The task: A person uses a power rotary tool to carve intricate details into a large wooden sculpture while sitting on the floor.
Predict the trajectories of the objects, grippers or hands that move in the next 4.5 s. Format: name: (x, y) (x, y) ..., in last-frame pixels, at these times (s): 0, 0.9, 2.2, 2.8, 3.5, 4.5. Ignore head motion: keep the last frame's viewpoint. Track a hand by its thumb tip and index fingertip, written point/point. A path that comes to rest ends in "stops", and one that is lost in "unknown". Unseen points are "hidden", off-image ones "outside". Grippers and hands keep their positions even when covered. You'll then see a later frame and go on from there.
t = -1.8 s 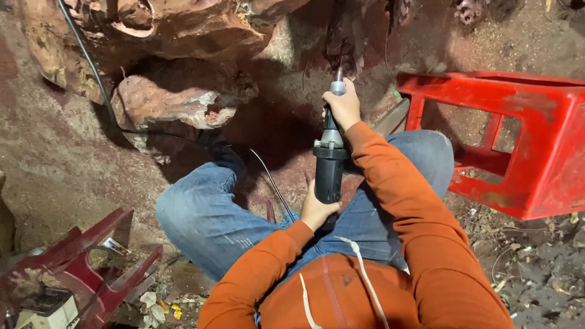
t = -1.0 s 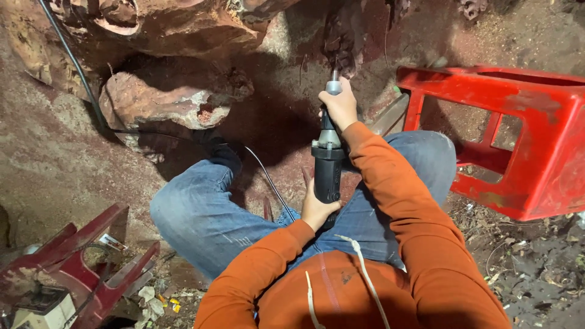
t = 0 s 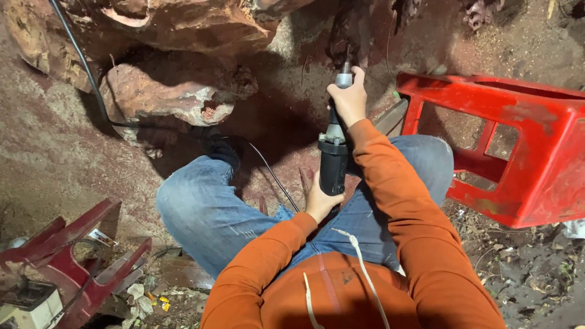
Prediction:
right hand: (333, 87)/(350, 68) (333, 88)/(347, 69) (329, 87)/(348, 67) (331, 89)/(347, 69) (330, 82)/(345, 70) (310, 91)/(324, 84)

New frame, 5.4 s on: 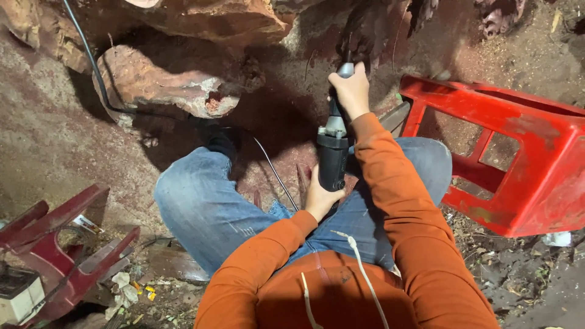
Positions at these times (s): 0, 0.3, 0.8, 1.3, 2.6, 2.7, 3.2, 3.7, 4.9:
black and silver corded rotary tool: (333, 143) (332, 141) (332, 129) (332, 116) (339, 112) (337, 111) (338, 110) (328, 115) (307, 112)
left hand: (342, 191)/(325, 163) (341, 190)/(326, 164) (333, 186)/(317, 152) (332, 180)/(319, 150) (334, 173)/(322, 139) (332, 173)/(321, 139) (335, 170)/(323, 138) (323, 177)/(312, 144) (290, 173)/(283, 140)
right hand: (334, 77)/(345, 71) (332, 76)/(343, 72) (340, 60)/(351, 58) (339, 48)/(358, 49) (356, 40)/(375, 31) (354, 40)/(372, 34) (351, 37)/(374, 37) (340, 49)/(363, 43) (328, 51)/(331, 49)

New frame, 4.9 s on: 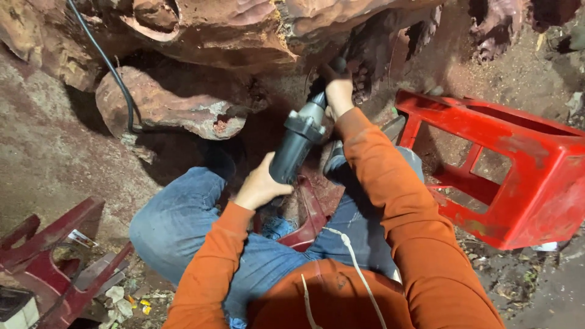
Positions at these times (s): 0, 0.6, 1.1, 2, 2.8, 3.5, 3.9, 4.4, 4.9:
black and silver corded rotary tool: (303, 129) (306, 136) (310, 145) (267, 105) (260, 91) (261, 90) (258, 92) (262, 102) (330, 157)
left hand: (288, 191)/(279, 156) (300, 194)/(287, 161) (309, 200)/(295, 166) (227, 178)/(225, 115) (213, 153)/(217, 87) (213, 152)/(213, 93) (211, 155)/(210, 90) (213, 166)/(213, 103) (335, 205)/(319, 175)
right hand: (324, 68)/(327, 65) (306, 74)/(328, 69) (314, 83)/(328, 79) (313, 63)/(298, 68) (314, 54)/(301, 55) (309, 52)/(300, 53) (309, 52)/(296, 54) (321, 57)/(303, 59) (340, 87)/(353, 80)

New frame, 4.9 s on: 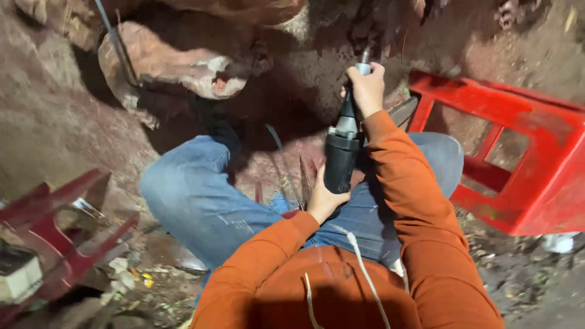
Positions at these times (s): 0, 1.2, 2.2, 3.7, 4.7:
black and silver corded rotary tool: (343, 143) (350, 140) (343, 144) (282, 71) (283, 76)
left hand: (347, 194)/(331, 163) (357, 189)/(338, 159) (351, 194)/(331, 165) (223, 123)/(235, 67) (228, 129)/(235, 75)
right hand: (353, 71)/(367, 63) (353, 69)/(366, 66) (335, 77)/(348, 72) (337, 42)/(323, 43) (335, 39)/(323, 43)

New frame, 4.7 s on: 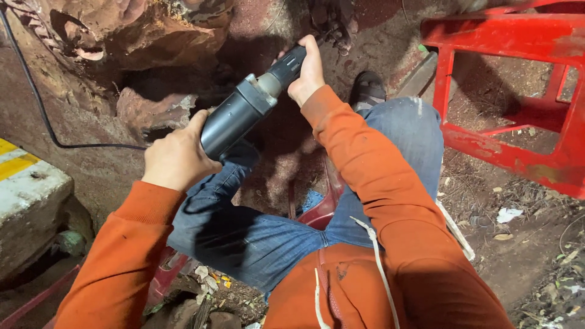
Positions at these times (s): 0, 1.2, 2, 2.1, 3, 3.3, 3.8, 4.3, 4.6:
black and silver corded rotary tool: (254, 97) (272, 117) (312, 155) (322, 150) (389, 87) (399, 84) (400, 89) (392, 91) (380, 120)
left hand: (210, 166)/(204, 114) (242, 190)/(229, 139) (318, 216)/(297, 178) (330, 214)/(307, 172) (398, 165)/(380, 132) (398, 165)/(384, 136) (398, 167)/(384, 143) (389, 169)/(377, 139) (382, 190)/(366, 155)
right hand: (303, 38)/(292, 46) (308, 54)/(304, 58) (312, 78)/(323, 76) (316, 70)/(331, 65) outside outside (400, 4)/outside (397, 3)/outside (371, 33)/(382, 23)

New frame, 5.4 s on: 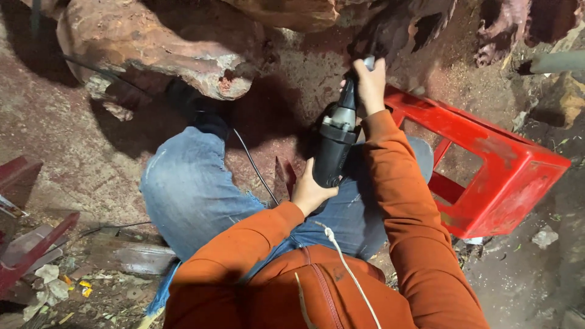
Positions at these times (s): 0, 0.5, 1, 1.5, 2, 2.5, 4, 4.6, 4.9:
black and silver corded rotary tool: (338, 134) (339, 139) (336, 137) (330, 136) (324, 132) (324, 141) (302, 132) (294, 120) (292, 117)
left hand: (336, 188)/(320, 159) (337, 195)/(324, 167) (340, 192)/(324, 167) (335, 190)/(320, 166) (319, 188)/(309, 162) (327, 193)/(312, 172) (289, 191)/(281, 158) (272, 181)/(263, 142) (271, 178)/(260, 137)
right hand: (357, 63)/(365, 61) (350, 71)/(361, 66) (345, 66)/(358, 62) (333, 73)/(342, 68) (341, 66)/(346, 64) (325, 76)/(341, 74) (328, 73)/(333, 73) (329, 64)/(327, 67) (329, 62)/(327, 65)

